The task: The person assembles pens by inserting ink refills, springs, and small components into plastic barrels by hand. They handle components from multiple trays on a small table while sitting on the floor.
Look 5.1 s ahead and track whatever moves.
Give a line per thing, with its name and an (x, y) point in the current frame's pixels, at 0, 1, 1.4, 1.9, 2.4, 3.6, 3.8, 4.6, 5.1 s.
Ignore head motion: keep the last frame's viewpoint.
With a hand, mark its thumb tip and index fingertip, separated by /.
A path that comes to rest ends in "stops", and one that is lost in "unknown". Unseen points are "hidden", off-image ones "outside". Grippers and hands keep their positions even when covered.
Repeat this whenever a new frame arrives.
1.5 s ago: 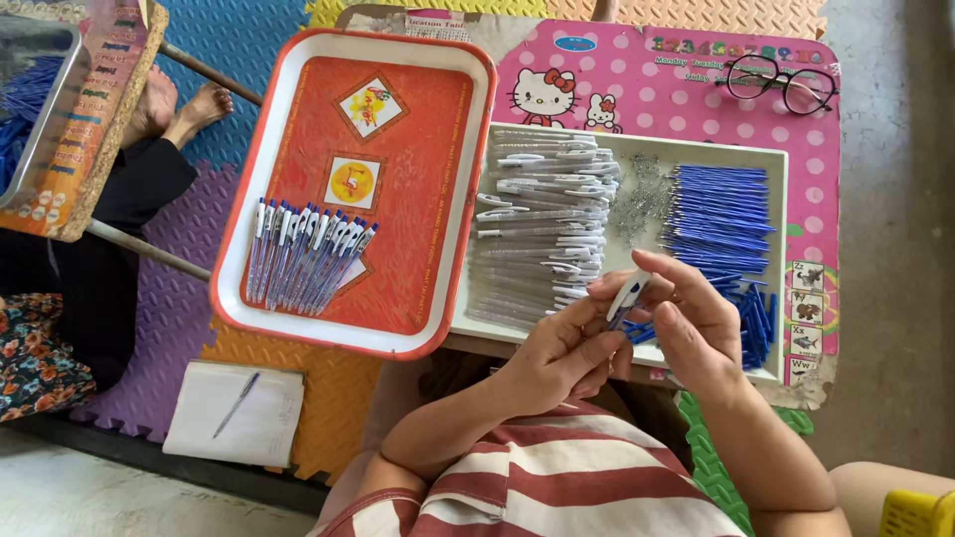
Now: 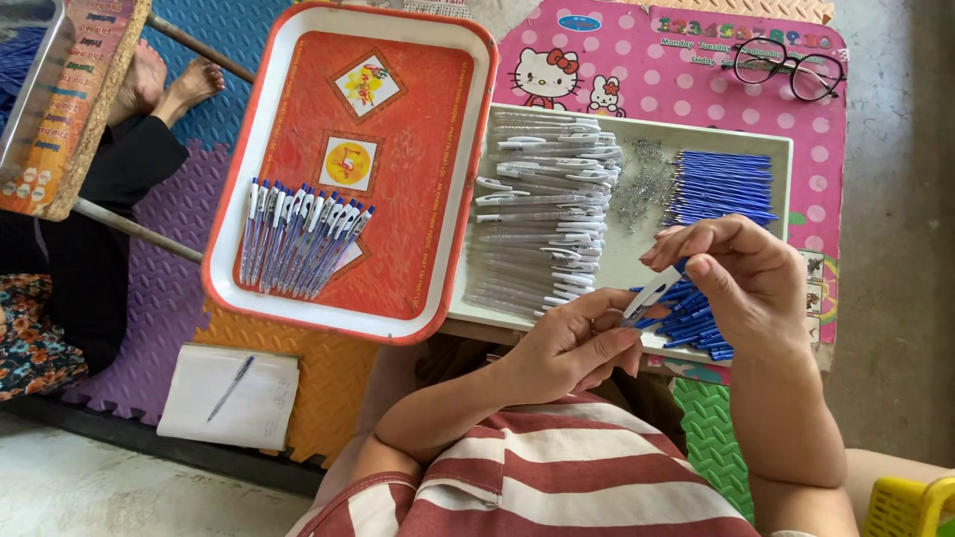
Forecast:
clear pen with white clip and blue button: (646, 300) (648, 298) (636, 293) (639, 316) (642, 331) (347, 249) stops
left hand: (629, 335)/(664, 307) (631, 327)/(651, 306) (625, 321)/(638, 307) (622, 334)/(633, 318) (620, 353)/(636, 327) (563, 227)/(581, 207) (630, 212)/(635, 211) (655, 186)/(661, 171) (626, 177)/(640, 174)
right hand: (691, 263)/(687, 257) (715, 264)/(622, 225) (599, 305)/(607, 234) (679, 287)/(623, 326) (615, 340)/(635, 267) (781, 312)/(784, 293) (766, 307)/(759, 291) (741, 226)/(743, 231) (785, 254)/(764, 246)

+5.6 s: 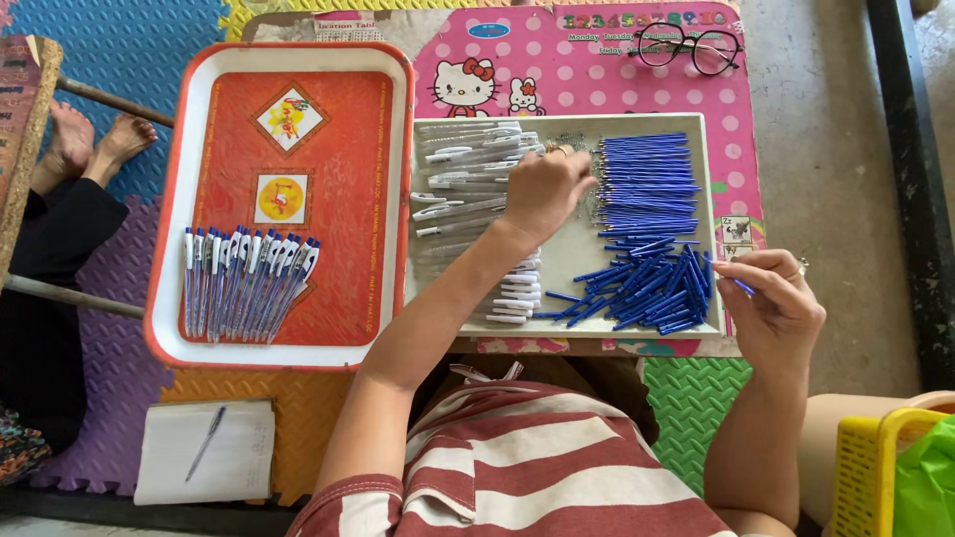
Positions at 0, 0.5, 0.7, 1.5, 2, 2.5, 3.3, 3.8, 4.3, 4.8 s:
thin blue ink refill: (740, 285) (715, 269) (728, 274) (750, 277) (715, 261) (645, 245) (626, 240) (638, 302) (621, 291) (611, 284)
small metal spring: hidden hidden hidden hidden hidden hidden hidden hidden (521, 274) (560, 290)
left hand: (595, 183)/(582, 175) (584, 167)/(578, 172) (577, 203)/(579, 181) (557, 218)/(577, 221) (562, 229)/(583, 233) (445, 246)/(444, 235) (87, 249)/(67, 237) (486, 251)/(481, 252) (503, 277)/(496, 273) (544, 304)/(517, 250)
right hand: (718, 280)/(724, 265) (714, 272)/(709, 263) (732, 274)/(724, 263) (757, 276)/(744, 267) (700, 267)/(686, 260) (634, 263)/(644, 260) (622, 254)/(617, 255) (640, 320)/(636, 295) (627, 300)/(617, 286) (599, 288)/(587, 278)

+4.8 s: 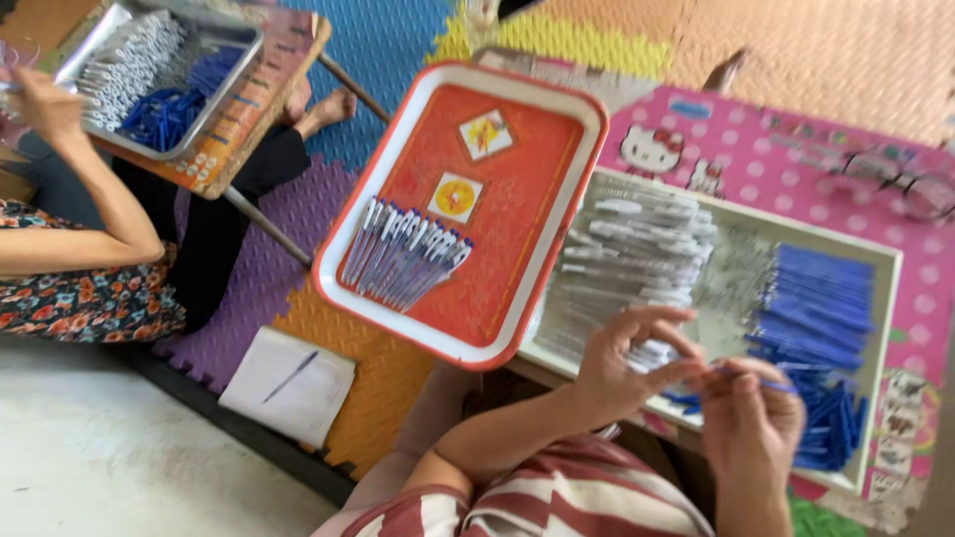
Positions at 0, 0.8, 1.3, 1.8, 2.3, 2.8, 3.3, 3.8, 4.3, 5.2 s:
thin blue ink refill: (758, 380) hidden hidden (713, 345) (733, 366) (687, 365) hidden hidden hidden hidden
clear pen barrel with white clip: hidden hidden (609, 341) (598, 315) (611, 350) (628, 373) (612, 386) (619, 387) (617, 379) (657, 359)
blue plastic pen plunger: hidden hidden hidden hidden hidden hidden hidden hidden (808, 385) (689, 383)
left hand: (702, 371)/(692, 314) (614, 355)/(631, 352) (613, 340)/(618, 323) (610, 318)/(608, 309) (604, 338)/(633, 333) (634, 392)/(650, 362) (628, 397)/(640, 365) (630, 400)/(645, 368) (637, 399)/(645, 358) (680, 364)/(684, 357)
right hand: (744, 379)/(732, 365) (764, 376)/(759, 373) (762, 381)/(751, 370) (744, 357)/(717, 342) (718, 361)/(690, 355) (680, 364)/(708, 333) (755, 410)/(755, 371) (775, 395)/(773, 383) (855, 385)/(853, 376) (663, 384)/(671, 366)

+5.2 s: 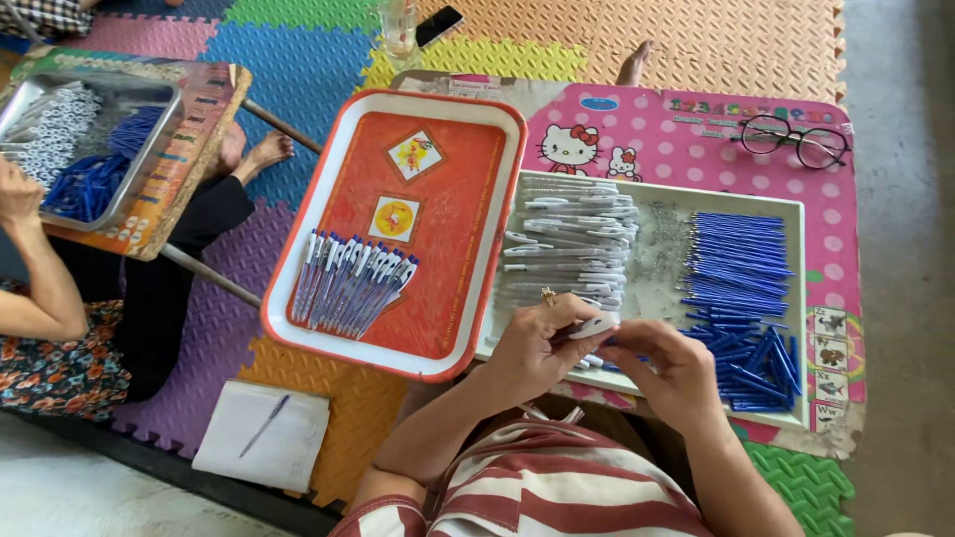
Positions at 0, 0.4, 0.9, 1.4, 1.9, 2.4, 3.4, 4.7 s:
clear pen barrel with white clip: (588, 328) (604, 330) (626, 346) (641, 358) (653, 349) (663, 348) (679, 345) (679, 387)
blue plastic pen plunger: (627, 346) (666, 336) (698, 342) (687, 345) (683, 336) (695, 320) hidden hidden
left hand: (608, 328)/(611, 321) (625, 345)/(623, 334) (641, 372)/(658, 354) (643, 388)/(667, 373) (662, 373)/(687, 365) (661, 379)/(688, 361) (673, 385)/(693, 393) (672, 403)/(701, 368)
right hand: (605, 352)/(608, 334) (653, 341)/(668, 330) (751, 345)/(720, 336) (728, 331)/(711, 326) (659, 323)/(649, 322) (681, 317)/(670, 324) (703, 345)/(673, 292) (666, 379)/(681, 336)

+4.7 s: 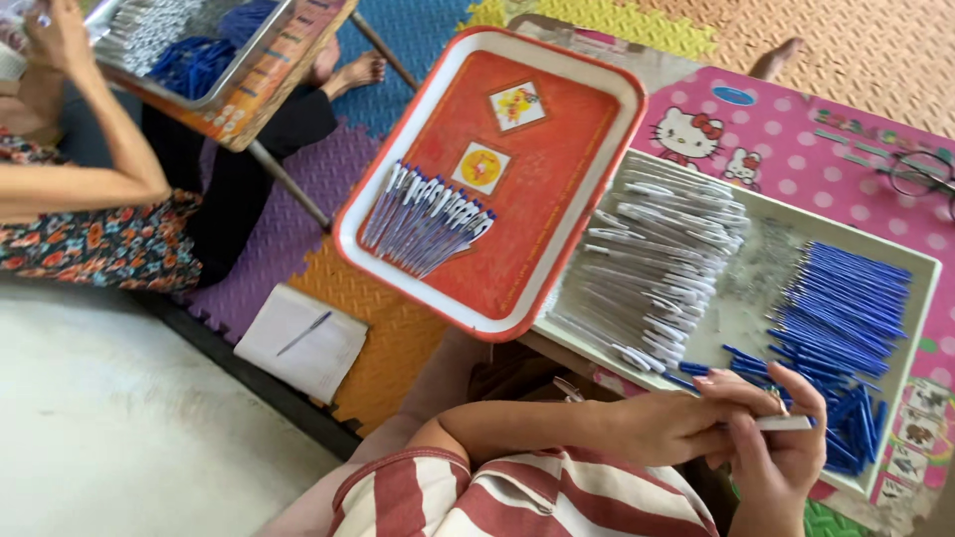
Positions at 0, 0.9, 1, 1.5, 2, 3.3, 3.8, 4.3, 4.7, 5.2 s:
clear pen barrel with white clip: (766, 424) (476, 243) (468, 244) stops
thin blue ink refill: hidden hidden hidden hidden hidden outside (890, 442) (751, 391) (891, 439) (854, 417)
small metal spring: hidden hidden hidden hidden hidden (785, 381) (784, 394) (727, 384) hidden hidden
left hand: (738, 434)/(779, 409) (481, 246)/(476, 216) (476, 248)/(473, 224) (578, 257)/(582, 238) (706, 328)/(713, 329) (771, 384)/(784, 375) (769, 403)/(787, 368) (728, 392)/(747, 363) (638, 292)/(658, 283) (645, 302)/(664, 291)
right hand: (741, 410)/(772, 371) (902, 446)/(876, 410) (918, 451)/outside (891, 408)/(892, 394) (826, 346)/(823, 346) (904, 463)/(902, 429) (864, 437)/(867, 425) (752, 397)/(750, 378) (908, 449)/(902, 434) (855, 419)/(856, 411)

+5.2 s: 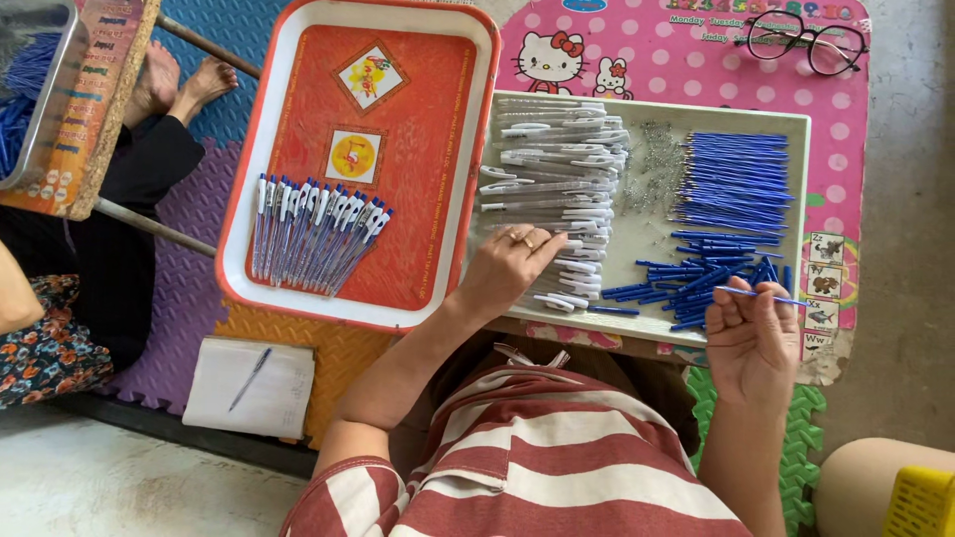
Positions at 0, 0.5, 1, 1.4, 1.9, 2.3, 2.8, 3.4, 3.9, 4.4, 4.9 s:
thin blue ink refill: (761, 295) (702, 313) (677, 317) (555, 325) hidden hidden hidden hidden hidden hidden hidden
clear pen barrel with white clip: hidden (584, 293) (571, 309) (521, 341) (518, 327) (526, 324) (532, 316) (559, 337) (559, 334) (638, 292) (637, 295)
blue plastic pen plunger: hidden hidden hidden hidden hidden hidden (741, 317) (610, 352) (613, 353) (744, 277) (728, 269)
left hand: (552, 246)/(564, 231) (580, 307)/(603, 285) (568, 321)/(587, 308) (516, 346)/(522, 331) (511, 336)/(518, 326) (517, 336)/(526, 327) (543, 337)/(547, 311) (574, 345)/(569, 338) (576, 343)/(571, 345) (624, 314)/(657, 282) (623, 313)/(657, 276)
right hand: (763, 297)/(761, 290) (692, 313)/(697, 303) (650, 319)/(653, 312) (539, 336)/(568, 290) (708, 294)/(709, 280) (741, 305)/(742, 308) (716, 304)/(718, 298) (618, 368)/(607, 342) (623, 355)/(600, 348) (800, 287)/(763, 273) (755, 264)/(719, 263)

